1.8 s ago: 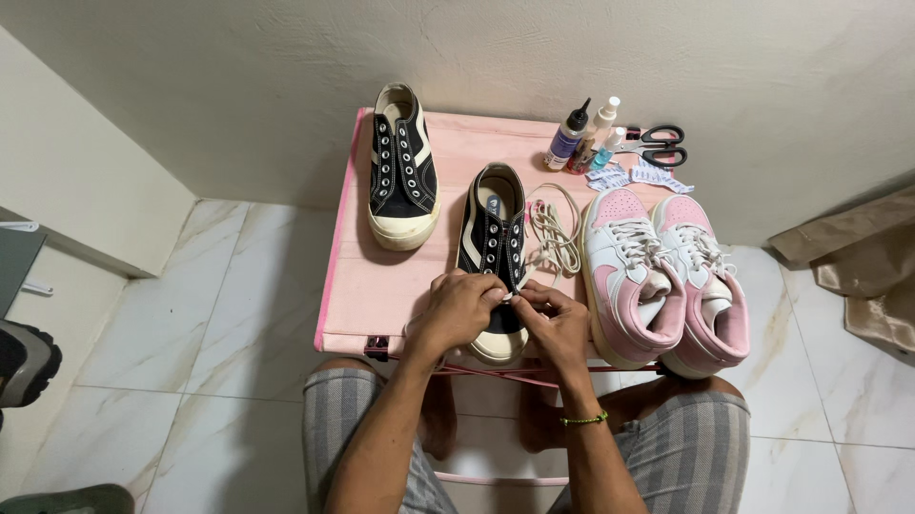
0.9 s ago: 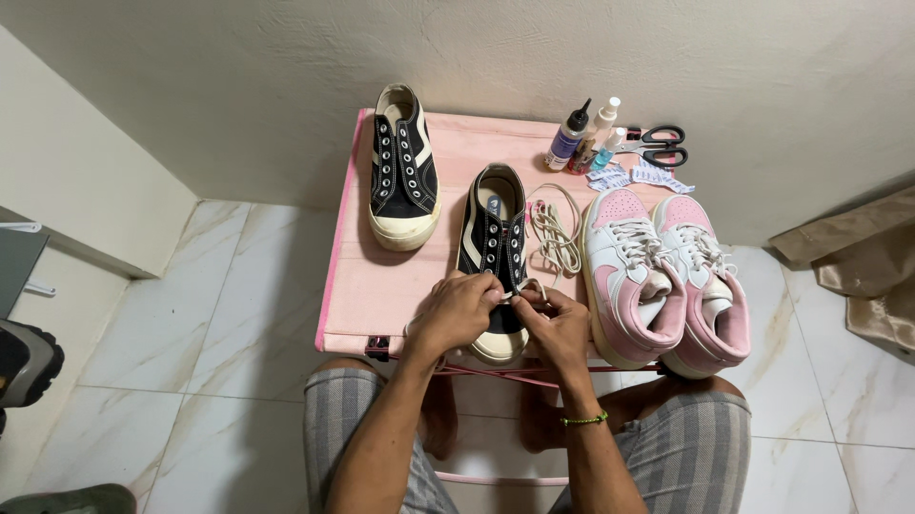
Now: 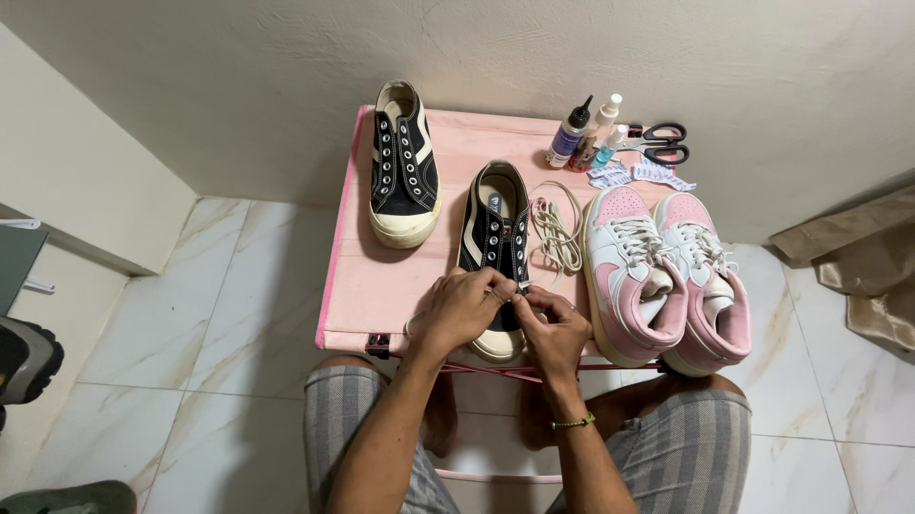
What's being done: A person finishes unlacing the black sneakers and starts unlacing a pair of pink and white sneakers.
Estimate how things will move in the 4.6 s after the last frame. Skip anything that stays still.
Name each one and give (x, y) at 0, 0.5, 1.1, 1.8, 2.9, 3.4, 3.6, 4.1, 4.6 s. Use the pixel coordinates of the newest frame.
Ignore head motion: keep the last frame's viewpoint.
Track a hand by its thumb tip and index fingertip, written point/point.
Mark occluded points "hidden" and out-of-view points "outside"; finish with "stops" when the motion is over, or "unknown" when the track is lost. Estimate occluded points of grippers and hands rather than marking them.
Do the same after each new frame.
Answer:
off-white shoelace: (512, 293) (489, 275) (522, 302) (533, 296) (537, 293) (539, 291) (535, 297) (531, 292) (538, 279)
left hand: (508, 280)/(503, 293) (464, 252)/(482, 272) (509, 301)/(509, 257) (526, 322)/(525, 275) (491, 301)/(511, 280) (496, 303)/(516, 277) (493, 302)/(515, 269) (483, 280)/(511, 256) (498, 274)/(506, 261)
right hand: (515, 298)/(527, 296) (514, 299)/(522, 298) (525, 305)/(524, 292) (541, 295)/(544, 281) (563, 283)/(552, 294) (552, 282)/(557, 265) (557, 273)/(561, 272) (525, 291)/(527, 298) (524, 274)/(532, 277)

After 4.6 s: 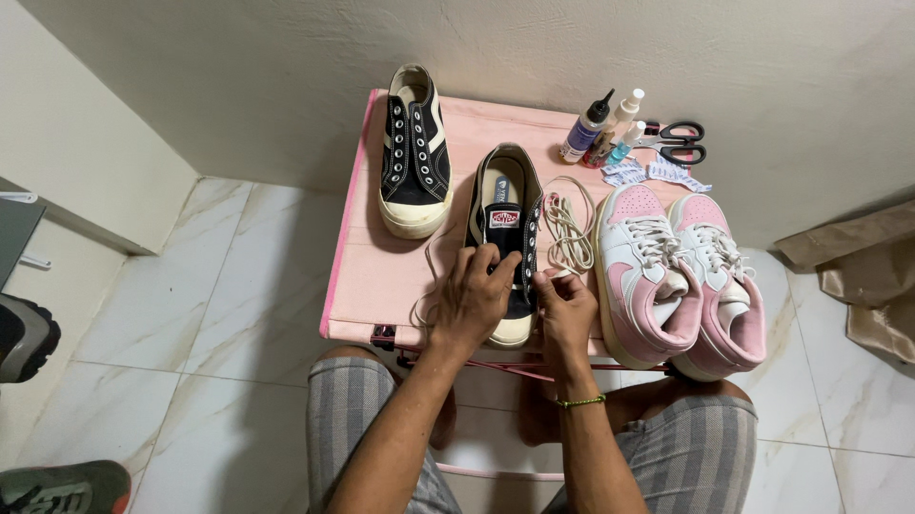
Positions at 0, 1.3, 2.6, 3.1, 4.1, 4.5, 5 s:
off-white shoelace: (548, 276) (554, 277) (560, 272) (563, 274) (568, 278) (569, 273) (576, 269)
left hand: (509, 269)/(517, 255) (505, 292)/(531, 255) stops
right hand: (534, 270)/(542, 273) (561, 268)/(555, 269) (543, 271)/(541, 276) (549, 270)/(542, 278) (542, 276)/(538, 286) (540, 277)/(537, 287) (571, 267)/(558, 274)

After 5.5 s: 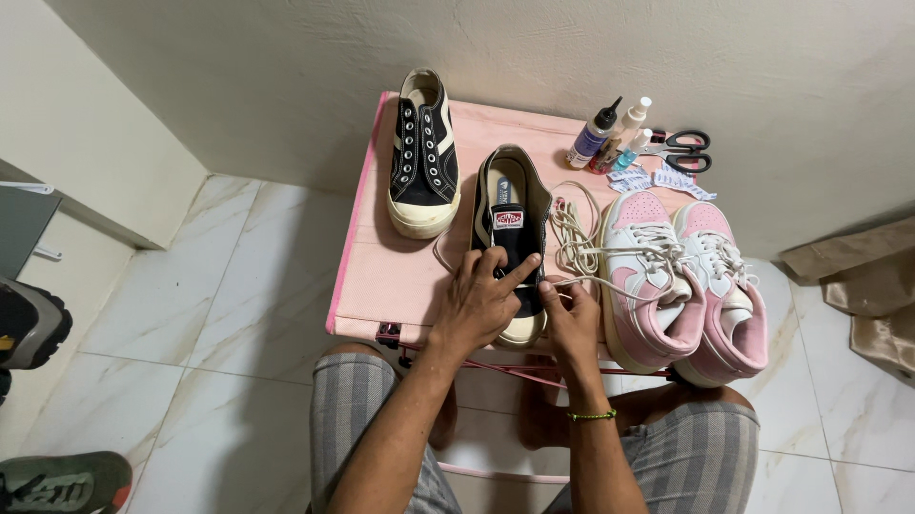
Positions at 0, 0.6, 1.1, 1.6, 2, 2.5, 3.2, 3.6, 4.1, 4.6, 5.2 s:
off-white shoelace: (582, 280) (585, 279) (588, 280) (590, 297) (592, 298) (596, 288) (598, 296) (599, 288) (586, 274) (586, 265) (589, 262)
right hand: (541, 279)/(543, 281) (555, 280)/(551, 282) (544, 284)/(561, 274) (555, 281)/(551, 286) (559, 285)/(555, 282) (552, 278)/(564, 268) (557, 292)/(551, 287) (551, 281)/(562, 276) (547, 285)/(545, 281) (570, 273)/(565, 272) (546, 291)/(584, 271)

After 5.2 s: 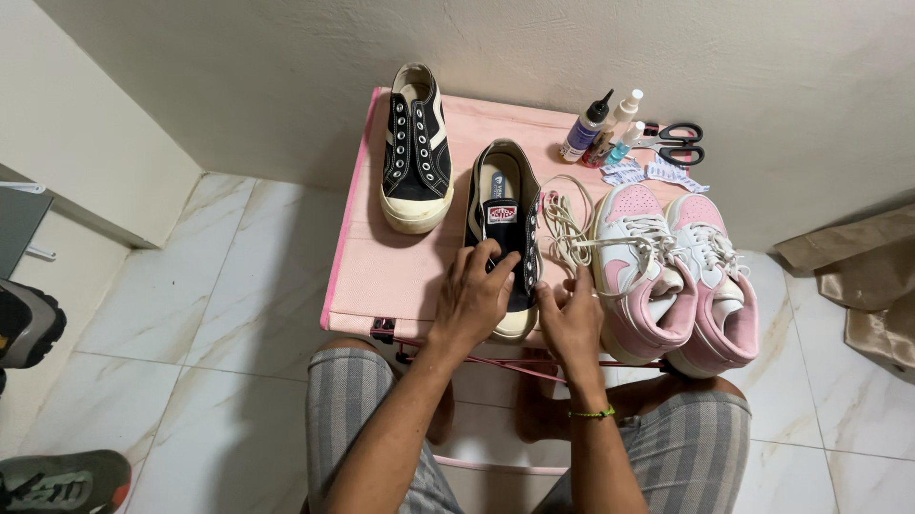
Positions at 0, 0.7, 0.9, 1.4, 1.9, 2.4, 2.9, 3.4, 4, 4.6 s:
black canvas sneaker: (503, 236) (507, 235) (506, 236) (505, 237) (506, 231) (500, 149) (482, 141) stops
off-white shoelace: (586, 257) (586, 257) (586, 257) (586, 257) (586, 257) (586, 257) (586, 257) (586, 257) (567, 246) (519, 253)
off-white shoelace: (565, 224) (565, 224) (565, 224) (565, 224) (565, 224) (565, 224) (565, 224) (565, 224) (543, 213) (513, 244)
left hand: (510, 275)/(516, 256) (495, 267)/(499, 238) (478, 266)/(480, 233) (465, 267)/(470, 233) (475, 273)/(483, 238) (470, 274)/(475, 234) (479, 276)/(485, 237) (484, 275)/(491, 237) (496, 274)/(506, 248) (521, 245)/(516, 220)
right hand: (540, 285)/(577, 264) (530, 276)/(541, 262) (519, 289)/(561, 254) (527, 244)/(538, 242) (478, 290)/(526, 248) (470, 222)/(524, 164) (458, 210)/(504, 144) (459, 206)/(494, 152) (544, 234)/(548, 225) (516, 246)/(513, 211)

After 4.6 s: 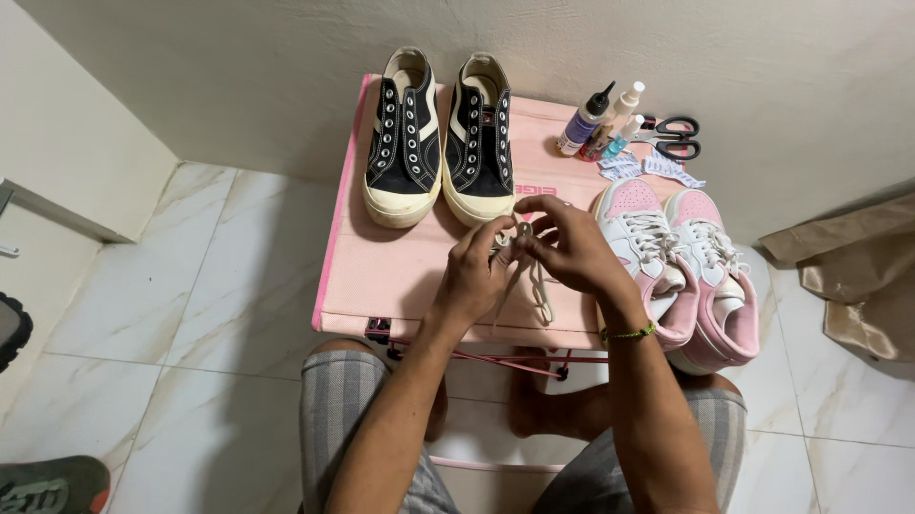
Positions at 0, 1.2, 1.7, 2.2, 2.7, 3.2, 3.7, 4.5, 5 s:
off-white shoelace: (520, 253) (523, 239) (532, 229) (521, 232) (500, 231) (528, 233) (514, 222) (522, 226) (513, 221)
off-white shoelace: (515, 244) (516, 224) (527, 215) (519, 221) (492, 212) (527, 230) (511, 215) (519, 219) (512, 213)
left hand: (520, 243)/(516, 217) (525, 226)/(527, 214) (540, 204)/(547, 187) (511, 196)/(528, 185) (505, 200)/(504, 199) (535, 265)/(524, 211) (525, 220)/(520, 203) (514, 193)/(515, 196) (483, 203)/(513, 226)
right hand: (516, 246)/(513, 209) (513, 227)/(515, 203) (550, 179)/(535, 183) (524, 216)/(537, 188) (504, 279)/(501, 263) (532, 233)/(539, 217) (517, 256)/(532, 201) (517, 249)/(529, 216) (504, 240)/(508, 233)

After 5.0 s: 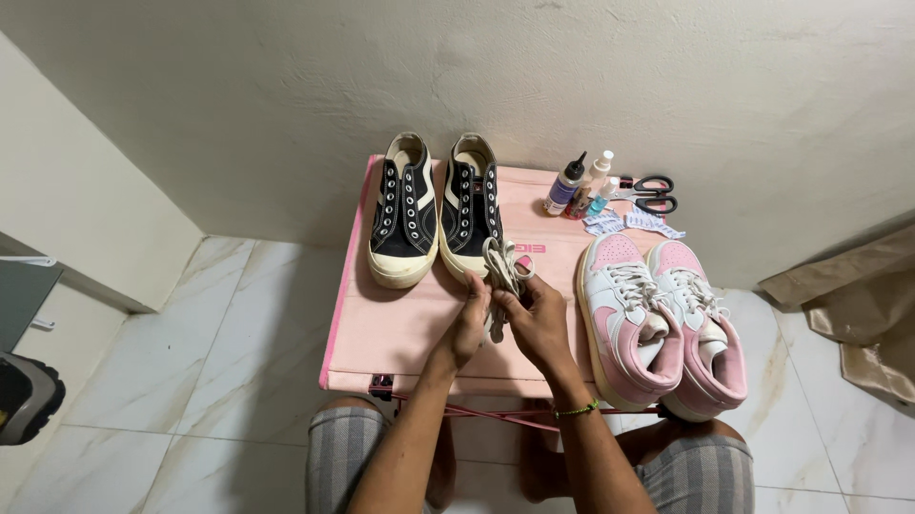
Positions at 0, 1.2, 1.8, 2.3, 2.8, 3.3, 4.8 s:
off-white shoelace: (502, 276) (401, 146) (399, 158) (416, 181) stops
off-white shoelace: (500, 268) (401, 143) (398, 155) (412, 177) stops
pink and white sneaker: (628, 317) (628, 317) (628, 317) (628, 317) (628, 317) (616, 310) (543, 304)
left hand: (475, 260)/(507, 280) (495, 307)/(502, 283) (489, 321)/(492, 282) (502, 318)/(497, 286) (494, 313)/(487, 279) (497, 316)/(493, 280) (569, 376)/(559, 320)
right hand: (498, 294)/(501, 286) (435, 156)/(423, 140) (410, 187)/(420, 150) (497, 254)/(504, 233) (574, 319)/(619, 279) (597, 343)/(627, 296) (580, 277)/(572, 277)

